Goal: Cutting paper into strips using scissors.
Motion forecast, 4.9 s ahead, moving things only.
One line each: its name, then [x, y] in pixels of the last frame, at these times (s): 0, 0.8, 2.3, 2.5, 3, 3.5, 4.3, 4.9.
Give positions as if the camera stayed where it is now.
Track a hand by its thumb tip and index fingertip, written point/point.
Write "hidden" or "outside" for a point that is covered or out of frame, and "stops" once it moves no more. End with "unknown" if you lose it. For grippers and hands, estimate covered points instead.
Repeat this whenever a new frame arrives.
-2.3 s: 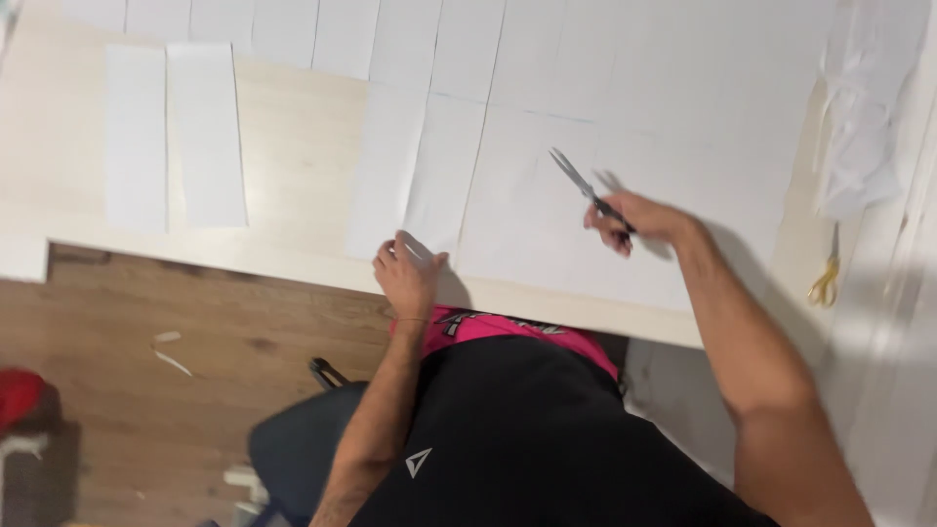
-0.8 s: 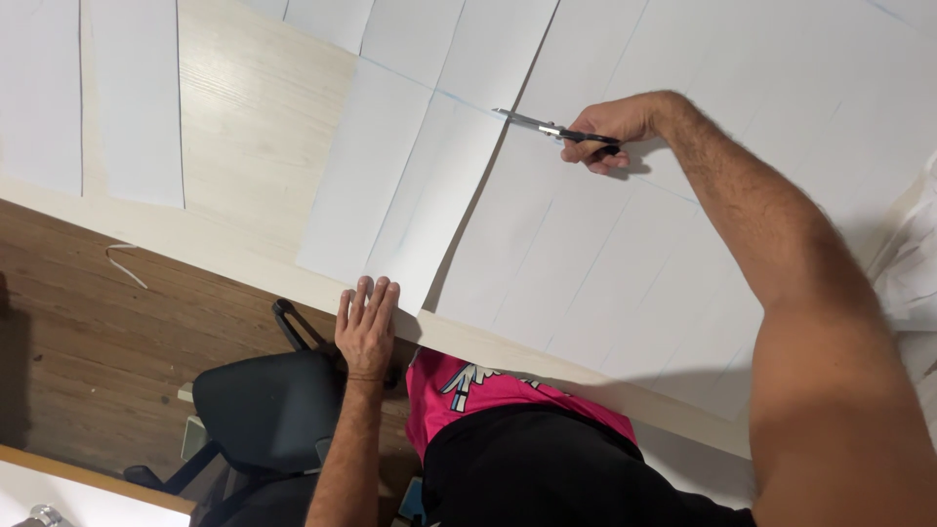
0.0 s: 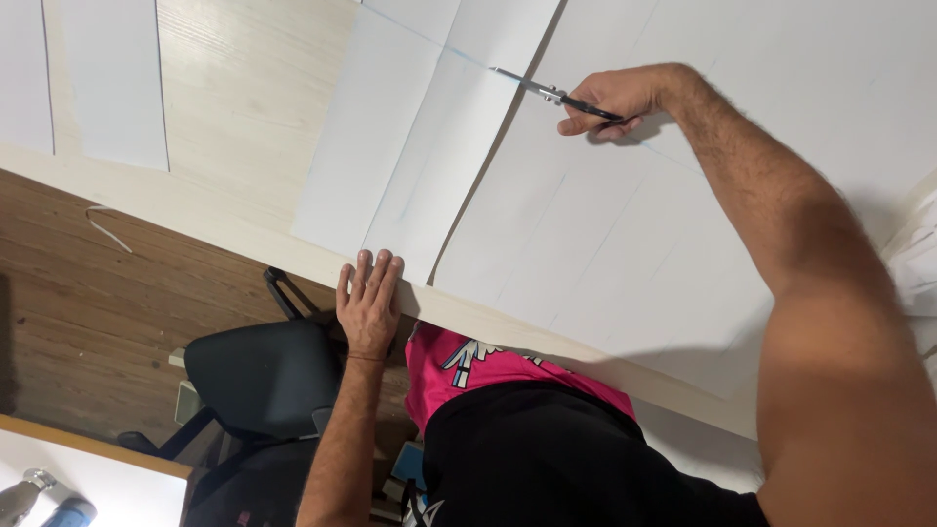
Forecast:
black-handled scissors: [558, 97] [558, 99] [505, 77] [504, 77] [498, 73] [485, 67] [461, 56] [433, 46]
left hand: [390, 278]/[397, 258] [391, 280]/[397, 258] [407, 273]/[392, 258] stops
right hand: [558, 138]/[595, 119] [559, 143]/[599, 126] [499, 117]/[547, 106] [501, 118]/[548, 110] [498, 118]/[545, 101] [488, 112]/[526, 85] [465, 100]/[505, 84] [434, 90]/[478, 73]

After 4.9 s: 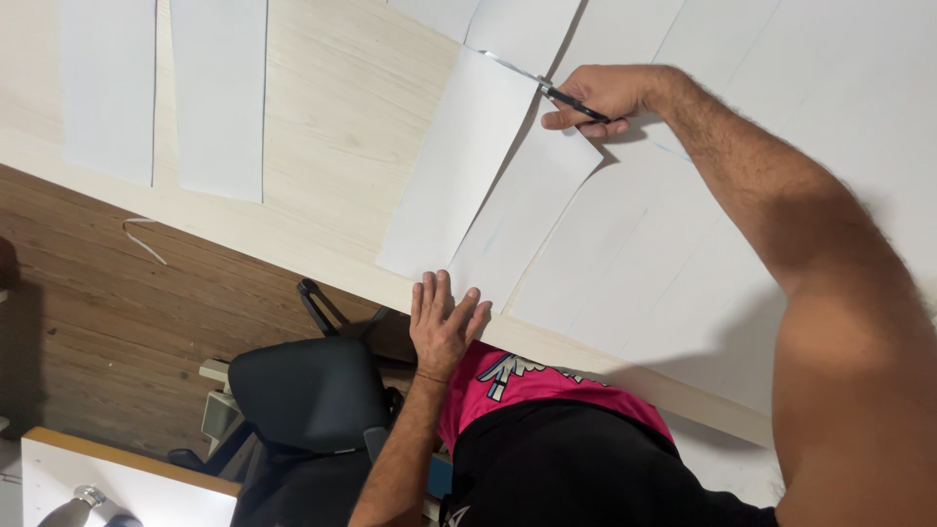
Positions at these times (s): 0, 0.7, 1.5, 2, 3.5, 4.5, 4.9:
black-handled scissors: [546, 88] [526, 73] [785, 314] [788, 353] [456, 292] [434, 270] [423, 279]
white paper strip: [108, 88] [108, 88] [108, 88] [108, 88] outside outside outside
white paper strip: [220, 92] [220, 92] [220, 92] [220, 92] outside outside [34, 107]
white paper strip: [457, 168] [457, 168] [437, 206] [458, 210] outside stops
white paper strip: [527, 208] [527, 208] [468, 223] [419, 210] [166, 117] [166, 117] hidden
left hand: [488, 303]/[476, 286] [489, 304]/[477, 288] [422, 312]/[397, 314] [437, 274]/[370, 266] outside outside [183, 190]/[127, 155]
right hand: [542, 129]/[590, 114] [524, 118]/[555, 126] [758, 347]/[789, 356] [758, 372]/[773, 390] [423, 316]/[433, 340] [401, 296]/[414, 307] [392, 302]/[404, 312]

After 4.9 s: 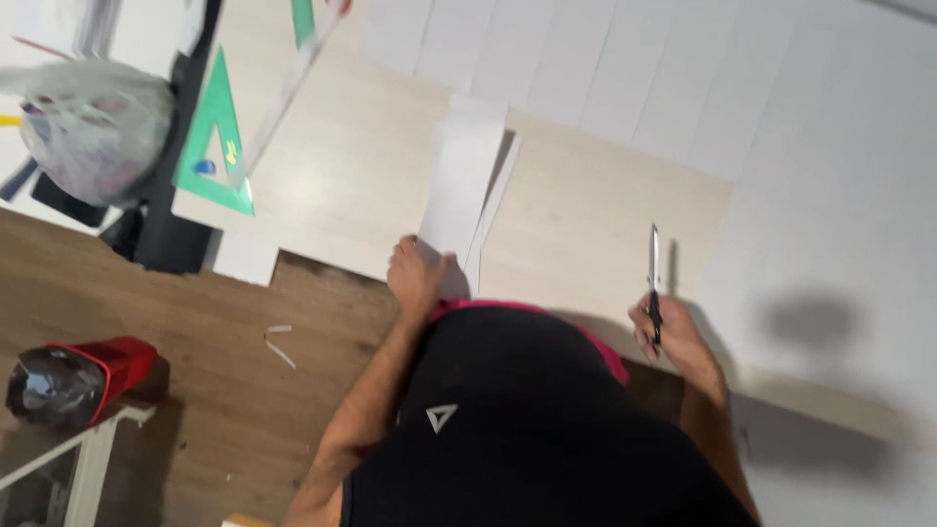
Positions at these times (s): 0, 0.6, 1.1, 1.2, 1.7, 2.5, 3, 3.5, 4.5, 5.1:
black-handled scissors: [653, 288] [690, 321] [804, 411] [856, 430] outside [931, 463] [919, 454] [922, 455] [906, 449] [927, 454]
white paper strip: [466, 190] [417, 155] [417, 155] [417, 155] hidden hidden hidden hidden hidden hidden
white paper strip: [468, 190] [418, 159] [418, 159] [418, 159] hidden hidden hidden hidden hidden hidden
left hand: [449, 257]/[414, 238] [364, 225]/[310, 205] [553, 261]/[543, 229] [634, 313]/[628, 272] [821, 374]/[823, 328] [875, 452]/[881, 434] [897, 431]/[882, 427] [902, 417]/[890, 417] [922, 418]/[916, 422] [908, 441]/[917, 412]
right hand: [631, 309]/[636, 318] [662, 340]/[669, 347] [754, 403]/[774, 401] [809, 414]/[821, 425] outside [924, 469]/[902, 483] [911, 465]/[896, 474] [909, 462]/[897, 473] [897, 461]/[879, 465] [921, 464]/[894, 467]

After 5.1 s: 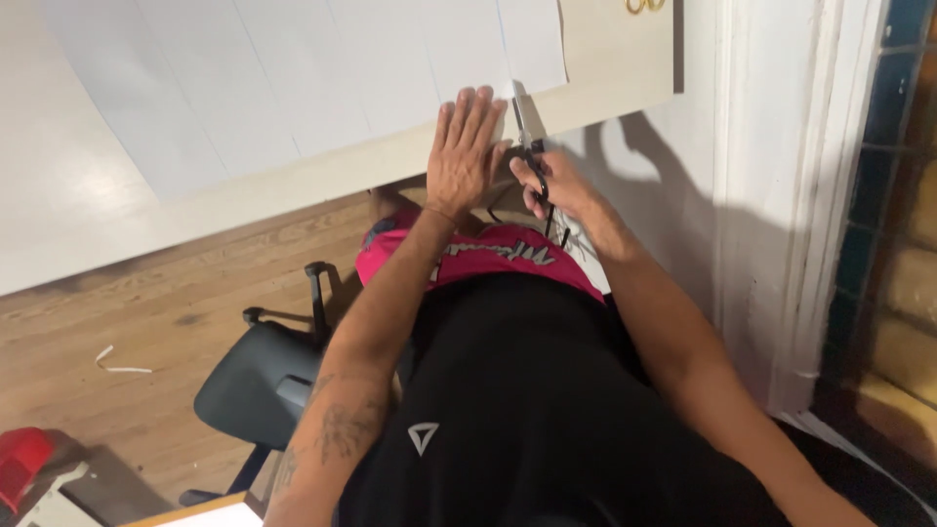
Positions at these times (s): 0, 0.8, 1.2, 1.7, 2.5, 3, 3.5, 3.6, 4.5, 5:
black-handled scissors: [527, 148] [524, 138] [521, 135] [522, 131] [523, 131] [521, 122] [520, 107] [520, 102] [514, 58] [507, 25]
left hand: [509, 143]/[499, 100] [510, 144]/[491, 99] [509, 144]/[493, 101] [506, 144]/[495, 103] [531, 130]/[514, 82] [519, 123]/[521, 82] [534, 124]/[519, 80] [534, 123]/[520, 80] [559, 146]/[523, 88] [560, 148]/[522, 90]
right hand: [510, 169]/[514, 182] [512, 163]/[512, 174] [506, 161]/[499, 167] [506, 155]/[511, 169] [506, 151]/[513, 173] [497, 139]/[497, 143] [500, 131]/[511, 154] [500, 125]/[507, 144] [492, 75]/[511, 107] [482, 44]/[502, 80]

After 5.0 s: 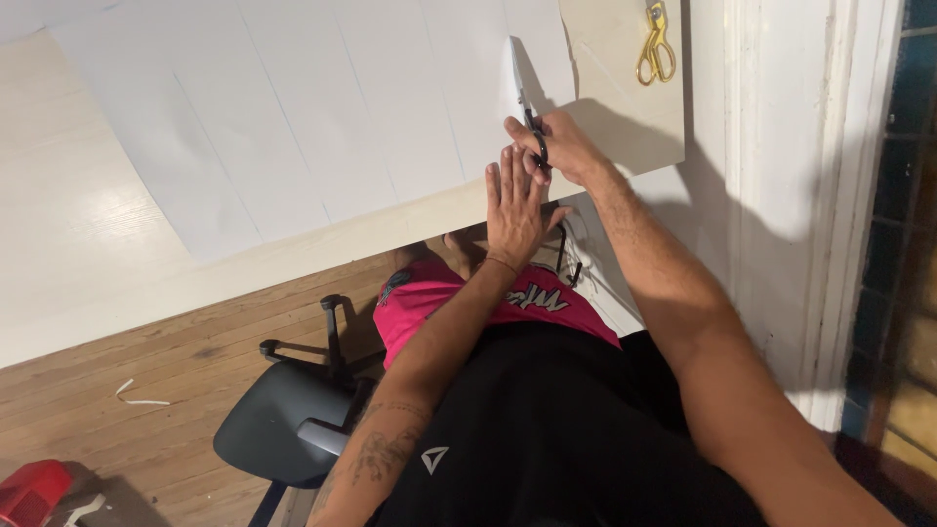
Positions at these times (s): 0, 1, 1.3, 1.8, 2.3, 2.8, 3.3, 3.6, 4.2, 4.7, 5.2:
black-handled scissors: [526, 105] [511, 18] [512, 1] outside outside outside outside outside outside outside outside
left hand: [575, 209]/[539, 157] [571, 206]/[547, 152] [574, 204]/[550, 149] [574, 201]/[549, 148] [573, 204]/[545, 146] [560, 168]/[559, 136] [549, 153]/[580, 91] [551, 154]/[580, 84] [552, 152]/[581, 78] [553, 147]/[581, 79] [555, 143]/[578, 81]
right hand: [503, 123]/[521, 151] [486, 38]/[520, 68] [486, 9]/[511, 48] outside/[502, 7] outside outside outside outside outside outside outside

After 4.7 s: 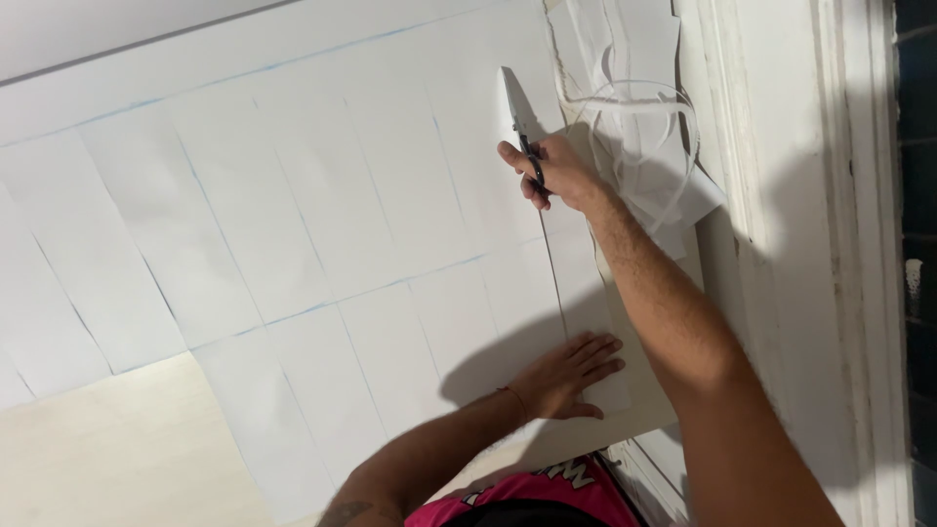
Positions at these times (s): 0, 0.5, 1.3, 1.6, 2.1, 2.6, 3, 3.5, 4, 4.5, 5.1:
black-handled scissors: [523, 135] [512, 95] [498, 54] [581, 171] [626, 339] [651, 298] [623, 227] [630, 218] [622, 205] [620, 197] [612, 192]
large white paper sheet with blue lines: [384, 288] [384, 288] [384, 288] [384, 288] [384, 288] [384, 288] [384, 288] [384, 288] [384, 288] [384, 288] [396, 309]
left hand: [604, 421]/[624, 363] [605, 418]/[621, 359] [603, 419]/[622, 360] [596, 397]/[593, 342] [450, 433]/[366, 429] [567, 389]/[549, 359] [600, 394]/[573, 350] [603, 389]/[576, 345] [619, 356]/[565, 322] [621, 348]/[569, 318] [589, 297]/[543, 286]
right hand: [497, 143]/[520, 171] [484, 108]/[513, 137] [476, 65]/[500, 98] [567, 198]/[583, 209] [624, 385]/[624, 357] [660, 336]/[666, 320] [637, 258]/[642, 255] [641, 244]/[664, 239] [634, 230]/[657, 218] [636, 221]/[652, 209] [638, 217]/[630, 204]

